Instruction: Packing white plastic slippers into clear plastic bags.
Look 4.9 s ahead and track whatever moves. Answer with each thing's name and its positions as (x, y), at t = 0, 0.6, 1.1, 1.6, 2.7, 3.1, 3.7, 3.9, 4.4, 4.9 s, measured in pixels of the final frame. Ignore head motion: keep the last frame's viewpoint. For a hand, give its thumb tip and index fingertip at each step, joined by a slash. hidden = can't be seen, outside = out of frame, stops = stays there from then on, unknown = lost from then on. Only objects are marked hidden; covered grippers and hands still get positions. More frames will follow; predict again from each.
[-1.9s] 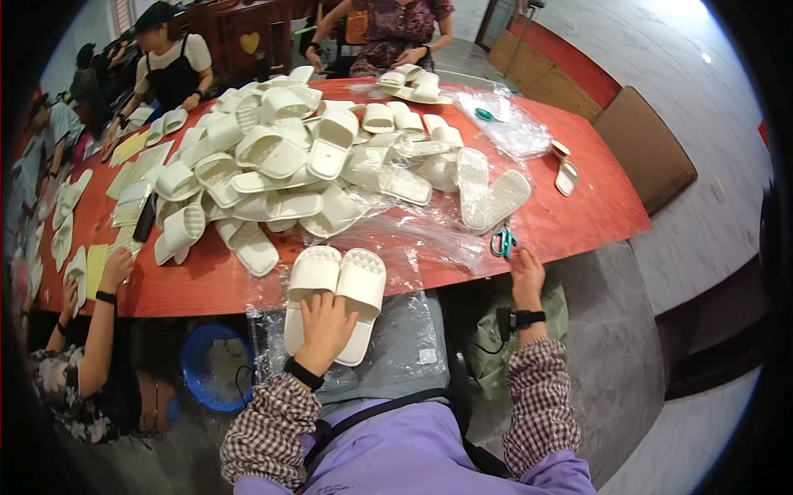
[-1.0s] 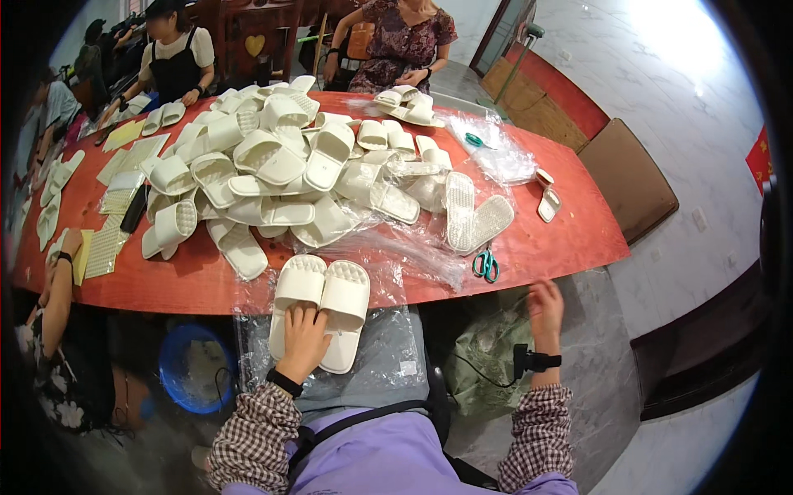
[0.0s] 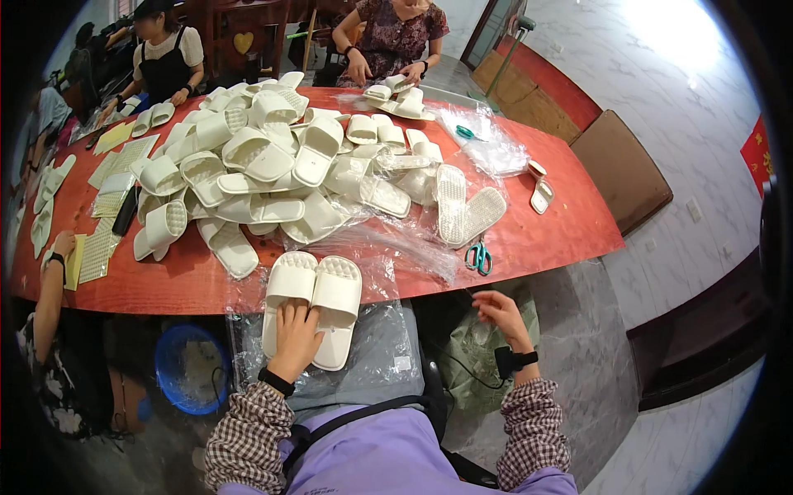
left hand: (322, 334)/(316, 308) (320, 335)/(316, 309) (320, 348)/(325, 328) (321, 374)/(325, 360) (278, 371)/(276, 365) (288, 344)/(284, 339) (302, 326)/(296, 320) (302, 324)/(297, 320) stops
right hand: (487, 301)/(482, 291) (479, 267)/(472, 248) (436, 307)/(422, 285) (381, 394)/(353, 376) (342, 385)/(323, 381) (339, 350)/(331, 344) (360, 308)/(352, 297) (374, 272)/(370, 264) (342, 246)/(337, 232) (304, 253)/(304, 249)

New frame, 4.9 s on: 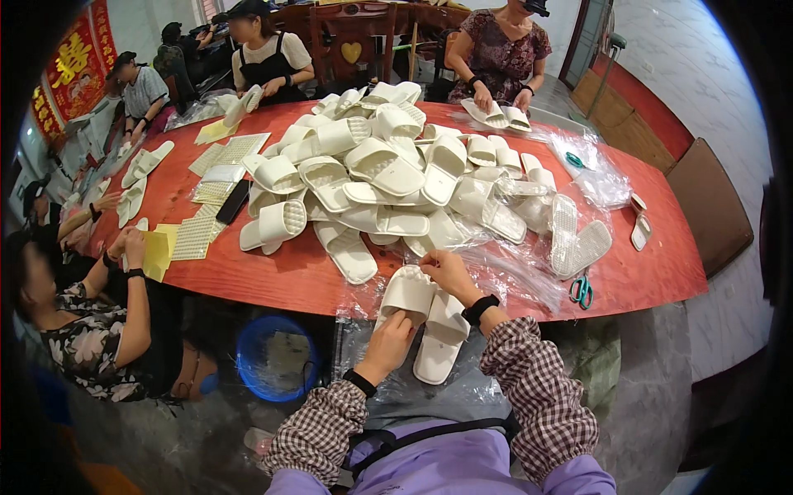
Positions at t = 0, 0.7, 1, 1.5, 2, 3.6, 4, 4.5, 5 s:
pair of white slippers: (424, 323) (424, 330) (423, 326) (430, 326) (431, 328) (434, 328) (424, 329) (377, 335) (252, 312)
left hand: (414, 330)/(408, 327) (434, 288)/(437, 278) (426, 278)/(430, 276) (425, 280)/(427, 281) (423, 281)/(426, 283) (419, 341)/(422, 325) (445, 344)/(436, 327) (406, 333)/(399, 327) (258, 306)/(255, 311)
right hand: (423, 267)/(423, 263) (440, 284)/(438, 280) (444, 277)/(445, 267) (446, 285)/(444, 280) (438, 288)/(439, 286) (463, 285)/(465, 270) (488, 296)/(484, 289) stops

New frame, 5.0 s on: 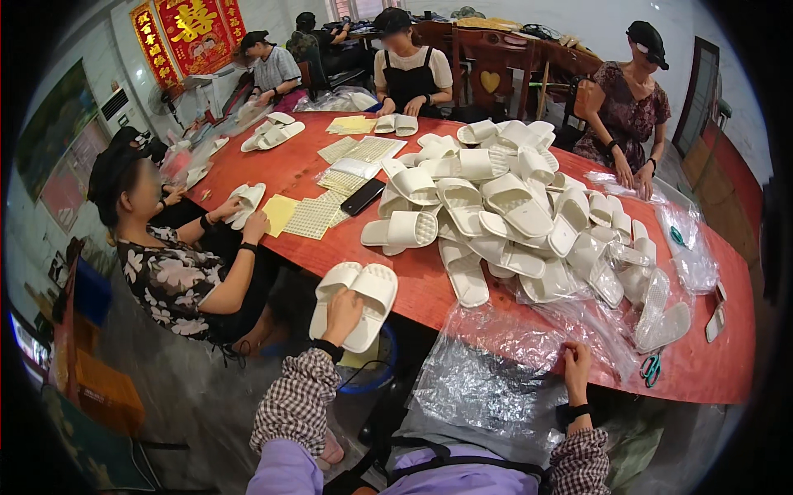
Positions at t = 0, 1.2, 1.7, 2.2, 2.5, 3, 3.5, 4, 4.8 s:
pair of white slippers: (354, 303) (253, 195) stops
pair of white slippers: (517, 205) (517, 205) (499, 209) (469, 199) (446, 200) (426, 199) (477, 261) (477, 228) (571, 346)
left hand: (360, 299)/(355, 302) (491, 252)/(492, 226) (485, 209)/(474, 203) (454, 195)/(454, 187) (429, 197)/(433, 190) (413, 196)/(422, 191) (465, 271)/(459, 255) (466, 217)/(464, 196) (498, 357)/(511, 290)
right hand: (570, 352)/(568, 346) (563, 358)/(563, 350) (564, 356)/(563, 351) (563, 355)/(562, 350) (560, 353)/(564, 344) (509, 363)/(521, 332) (496, 355)/(512, 326) unknown

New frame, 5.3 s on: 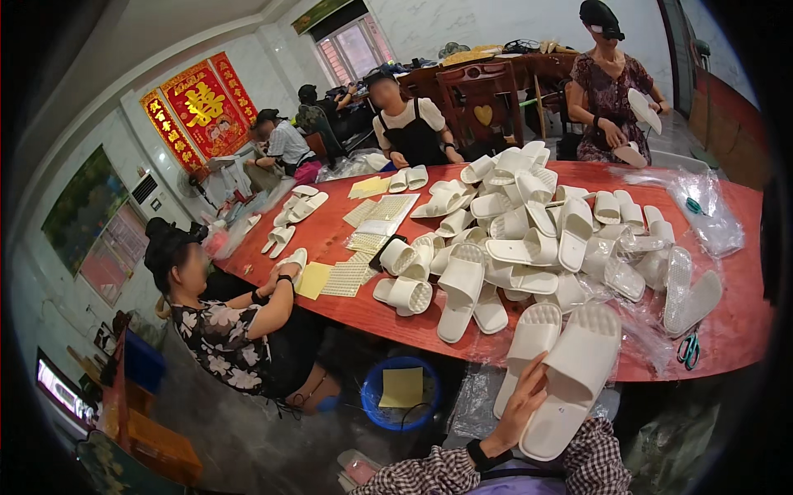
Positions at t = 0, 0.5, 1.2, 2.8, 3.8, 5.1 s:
pair of white slippers: (560, 375) (547, 377) (549, 376) (550, 378) (534, 379) (534, 376)
left hand: (547, 394)/(552, 361) (540, 389)/(540, 369) (513, 385)/(506, 366) (507, 389)/(503, 365) (532, 419)/(545, 390) (532, 411)/(542, 381)
right hand: (561, 444)/(570, 426) (567, 373)/(573, 353) (592, 359)/(600, 339) (604, 346)/(604, 347) (628, 361)/(629, 354) (728, 375)/(727, 373)

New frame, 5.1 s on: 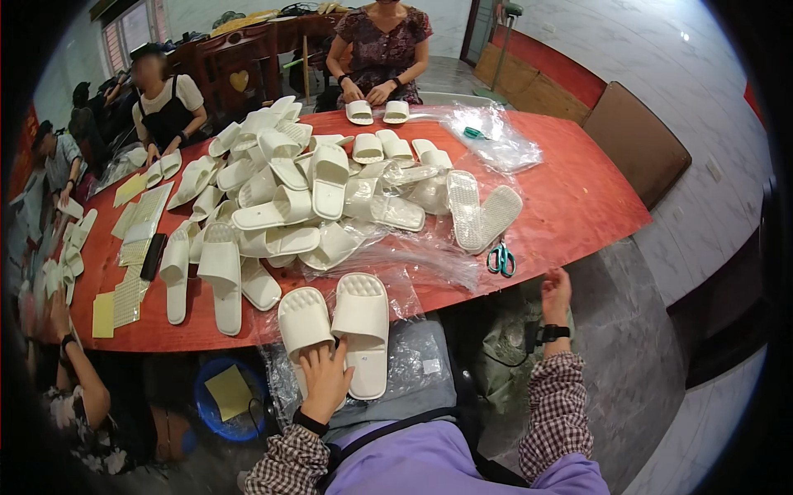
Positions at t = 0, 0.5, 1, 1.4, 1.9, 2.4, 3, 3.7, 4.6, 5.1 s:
pair of white slippers: (336, 335) (347, 336) (324, 348) (332, 341) stops
left hand: (352, 370)/(344, 339) (357, 367)/(348, 342) (361, 365)/(358, 354) (386, 402)/(389, 391) (324, 420)/(320, 414) (330, 426)/(325, 421) (311, 418)/(308, 413) (326, 394)/(321, 391) (331, 382)/(327, 378) (333, 360)/(326, 360)
right hand: (559, 269)/(557, 268) (647, 281)/(648, 260) (459, 331)/(452, 342) (461, 422)/(467, 423) (425, 389)/(411, 384) (375, 387)/(360, 378) (357, 418)/(352, 404) (362, 382)/(362, 378) (364, 366)/(362, 361) (396, 307)/(392, 300)

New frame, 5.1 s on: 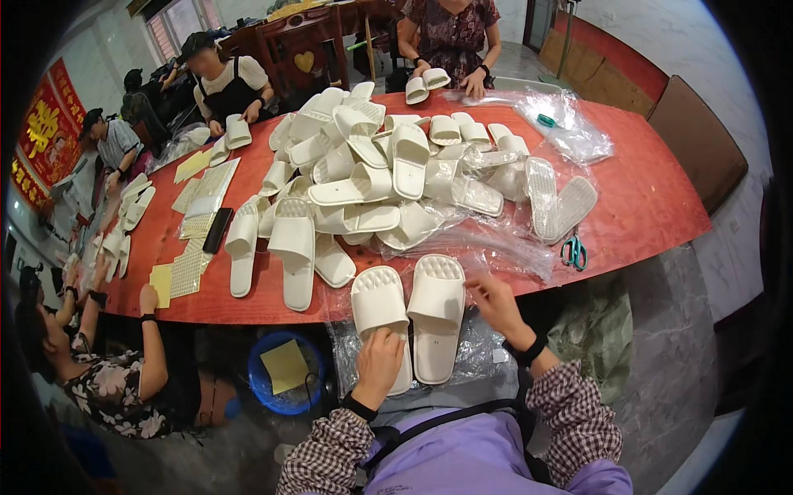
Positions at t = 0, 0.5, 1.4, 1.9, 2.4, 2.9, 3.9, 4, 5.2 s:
left hand: (403, 342)/(396, 341) (404, 342)/(397, 342) (412, 336)/(411, 323) (406, 335)/(405, 316) (401, 273)/(402, 265) (409, 272)/(410, 270) (408, 279)/(410, 275) (409, 278)/(411, 275) (422, 356)/(418, 334)
right hand: (472, 292)/(469, 285) (463, 261)/(467, 259) (387, 282)/(386, 281) (401, 265)/(399, 263) (416, 272)/(408, 269) (428, 260)/(427, 260) (414, 275)/(415, 272) (415, 274)/(416, 271) (469, 277)/(463, 270)

